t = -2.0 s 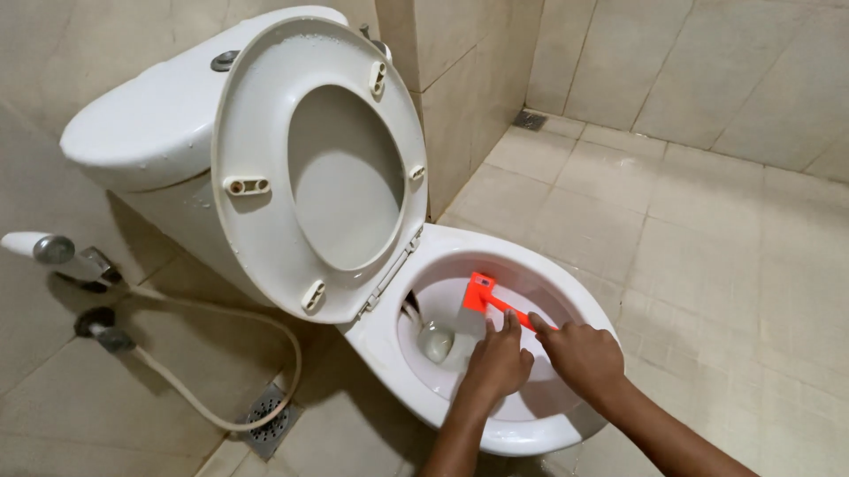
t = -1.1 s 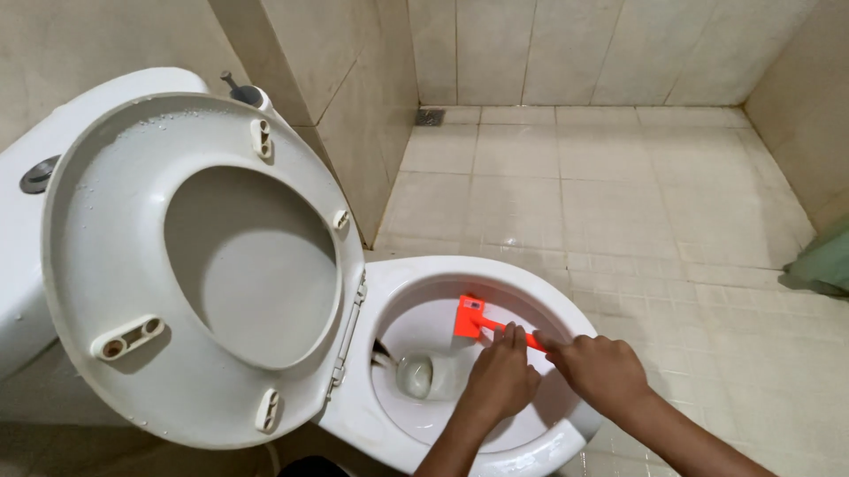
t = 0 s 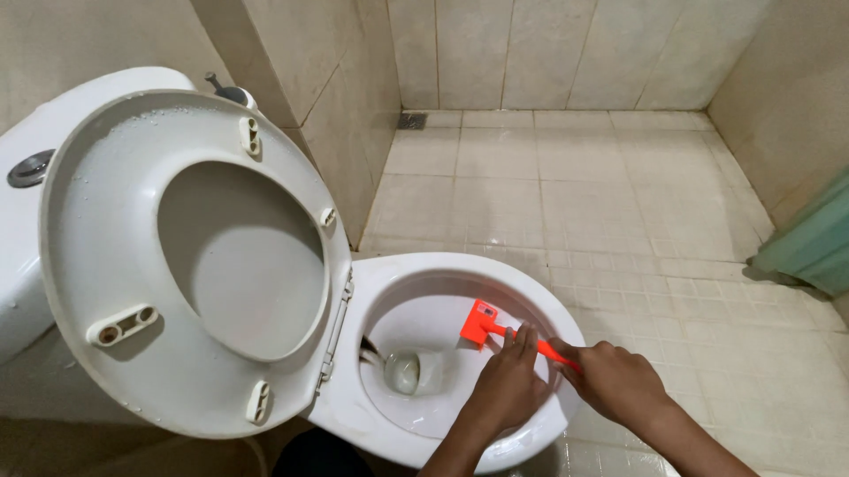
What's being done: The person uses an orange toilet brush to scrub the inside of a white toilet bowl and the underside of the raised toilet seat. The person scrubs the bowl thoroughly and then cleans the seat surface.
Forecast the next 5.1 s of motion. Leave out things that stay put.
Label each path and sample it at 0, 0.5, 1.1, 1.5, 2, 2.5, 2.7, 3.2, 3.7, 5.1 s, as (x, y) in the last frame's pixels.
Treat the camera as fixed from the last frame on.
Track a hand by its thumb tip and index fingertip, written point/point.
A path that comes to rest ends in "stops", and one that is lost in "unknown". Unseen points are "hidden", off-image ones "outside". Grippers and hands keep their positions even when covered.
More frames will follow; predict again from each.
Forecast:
orange toilet brush: (501, 331) (520, 335) (535, 341) (540, 343) (543, 345) (537, 334) (534, 332) (520, 327) (507, 312) (333, 276)
left hand: (545, 379)/(527, 328) (570, 372)/(546, 332) (600, 371)/(558, 330) (602, 368)/(555, 328) (612, 369)/(558, 330) (608, 368)/(560, 322) (606, 364)/(558, 321) (583, 350)/(543, 313) (568, 330)/(525, 295) (418, 315)/(375, 280)
right hand: (560, 367)/(552, 346) (586, 362)/(573, 345) (612, 363)/(592, 342) (611, 366)/(590, 343) (616, 368)/(594, 340) (616, 361)/(594, 332) (610, 360)/(586, 328) (587, 339)/(573, 316) (571, 312)/(546, 296) (420, 302)/(424, 327)

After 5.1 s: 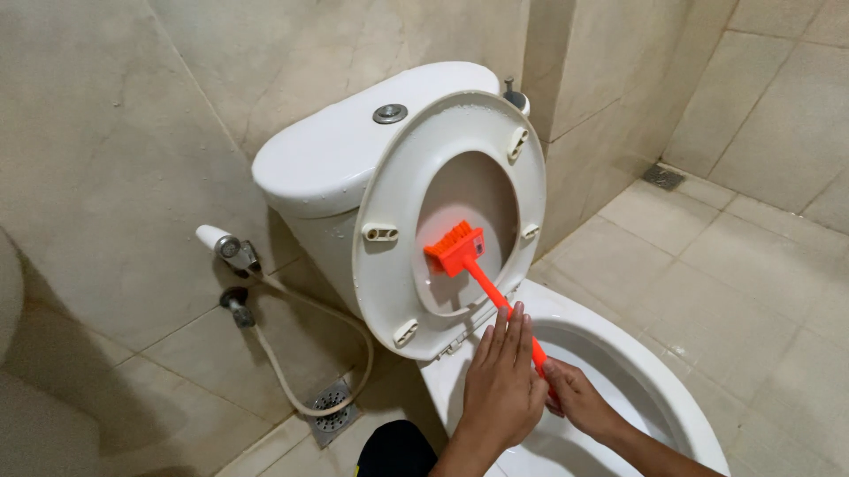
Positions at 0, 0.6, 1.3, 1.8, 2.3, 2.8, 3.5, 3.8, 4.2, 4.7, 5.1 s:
orange toilet brush: (488, 288) (493, 263) (490, 255) (491, 271) (491, 277) (492, 283) (491, 280) (489, 255) (485, 269) (487, 285) (491, 276)
left hand: (539, 375)/(522, 317) (537, 349)/(525, 295) (537, 338)/(523, 284) (540, 351)/(522, 298) (540, 359)/(522, 308) (548, 368)/(526, 320) (546, 359)/(523, 311) (547, 339)/(524, 288) (546, 350)/(522, 300) (549, 364)/(522, 318) (557, 359)/(524, 308)
right hand: (547, 362)/(535, 385) (547, 341)/(538, 368) (543, 331)/(535, 358) (543, 345)/(530, 369) (542, 352)/(528, 378) (546, 359)/(534, 385) (544, 351)/(520, 363) (548, 331)/(538, 357) (545, 342)/(537, 369) (545, 358)/(533, 378) (544, 354)/(524, 370)

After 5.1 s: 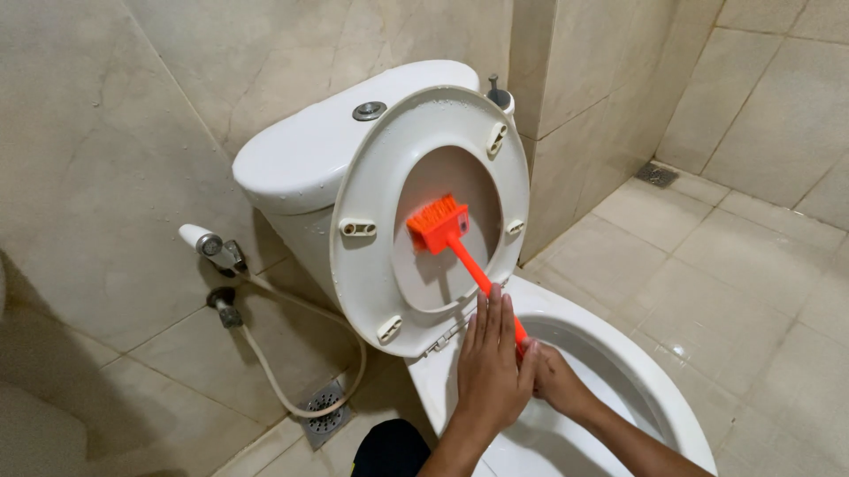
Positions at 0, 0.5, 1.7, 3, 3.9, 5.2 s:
orange toilet brush: (471, 266) (471, 235) (469, 270) (460, 273) (455, 263) (465, 251)
left hand: (534, 345)/(502, 296) (535, 312)/(500, 260) (533, 345)/(500, 300) (531, 353)/(493, 302) (528, 344)/(491, 293) (528, 334)/(494, 283)
right hand: (526, 343)/(507, 360) (526, 314)/(506, 338) (529, 343)/(525, 370) (524, 339)/(516, 366) (520, 335)/(513, 359) (523, 326)/(507, 352)

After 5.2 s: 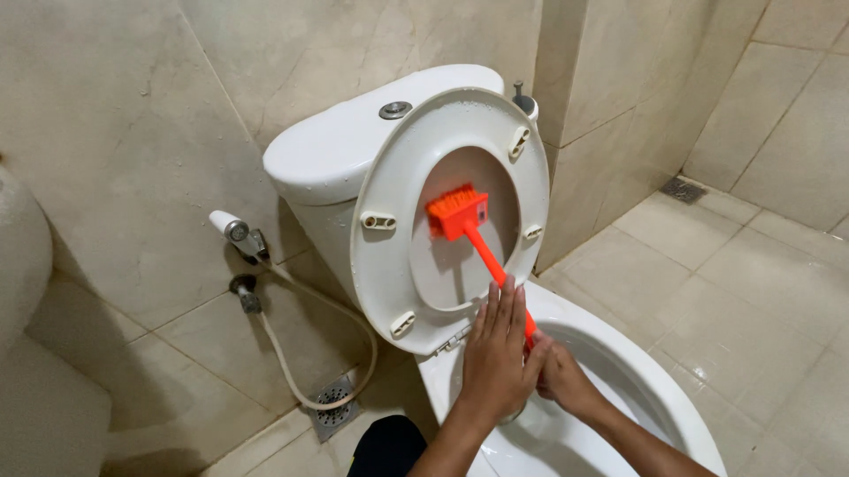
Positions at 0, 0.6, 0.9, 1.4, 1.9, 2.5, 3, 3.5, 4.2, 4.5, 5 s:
orange toilet brush: (487, 257) (496, 271) (501, 257) (502, 302) (494, 294) (490, 279) (490, 269) (493, 261) (493, 291) (494, 250) (492, 276)
left hand: (547, 342)/(515, 289) (557, 354)/(524, 302) (561, 339)/(528, 288) (560, 380)/(528, 329) (560, 372)/(525, 324) (553, 362)/(519, 310) (553, 350)/(522, 303) (555, 341)/(522, 290) (560, 373)/(524, 322) (563, 333)/(527, 280) (556, 360)/(524, 309)
right hand: (542, 335)/(524, 361) (553, 347)/(544, 377) (554, 335)/(539, 363) (554, 368)/(552, 399) (553, 362)/(550, 393) (547, 352)/(541, 384) (546, 346)/(539, 376) (551, 337)/(539, 368) (552, 361)/(549, 395) (554, 328)/(543, 355) (551, 351)/(551, 389)

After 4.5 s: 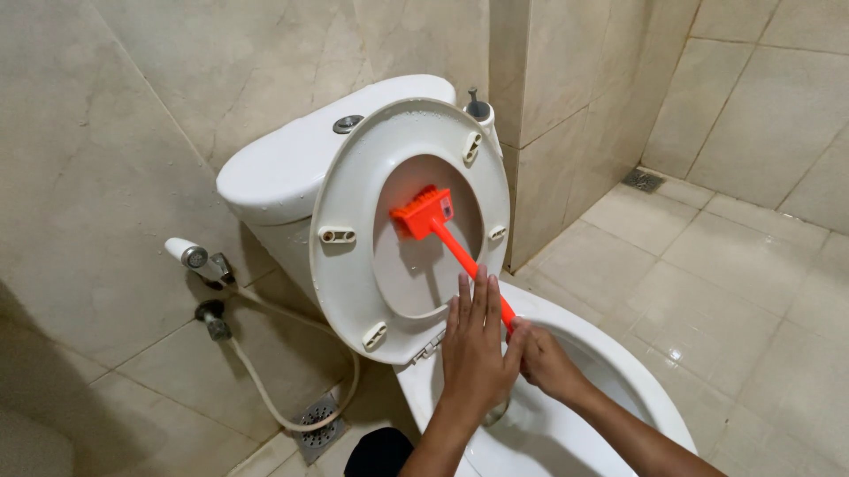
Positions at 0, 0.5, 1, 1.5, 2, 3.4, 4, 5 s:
orange toilet brush: (456, 250) (456, 276) (460, 272) (459, 252) (471, 272) (487, 280) (470, 259) (473, 282)
left hand: (525, 325)/(488, 277) (522, 352)/(488, 305) (522, 351)/(488, 301) (526, 321)/(495, 274) (540, 339)/(505, 294) (562, 367)/(520, 323) (552, 344)/(506, 305) (557, 369)/(512, 330)
right hand: (520, 321)/(513, 349) (519, 344)/(523, 380) (522, 347)/(517, 375) (523, 322)/(525, 349) (525, 344)/(526, 369) (525, 337)/(513, 360) (510, 335)/(486, 324) (513, 349)/(500, 354)

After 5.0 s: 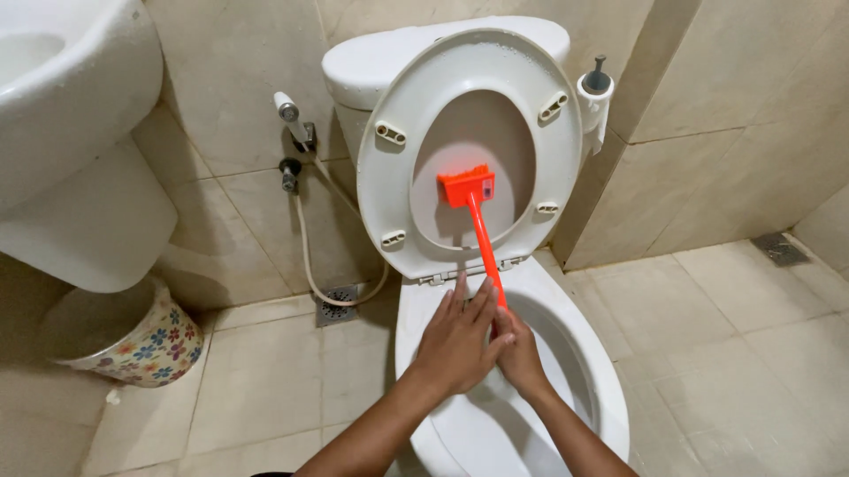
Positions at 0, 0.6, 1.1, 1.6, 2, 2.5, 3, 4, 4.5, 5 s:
orange toilet brush: (482, 236) (478, 214) (485, 226) (489, 232) (478, 229) (469, 219) (471, 217) (488, 187) (473, 208) (479, 209)
left hand: (510, 339)/(491, 290) (504, 320)/(486, 270) (511, 331)/(493, 282) (518, 336)/(499, 290) (510, 329)/(490, 289) (506, 319)/(484, 277) (504, 314)/(485, 272) (486, 302)/(492, 249) (475, 310)/(486, 254) (471, 306)/(490, 254)
right hand: (494, 315)/(483, 315) (494, 289)/(473, 296) (495, 307)/(481, 305) (496, 315)/(485, 308) (485, 322)/(476, 303) (486, 303)/(475, 301) (483, 306)/(473, 286) (502, 260)/(485, 280) (489, 282)/(475, 302) (496, 283)/(486, 307)

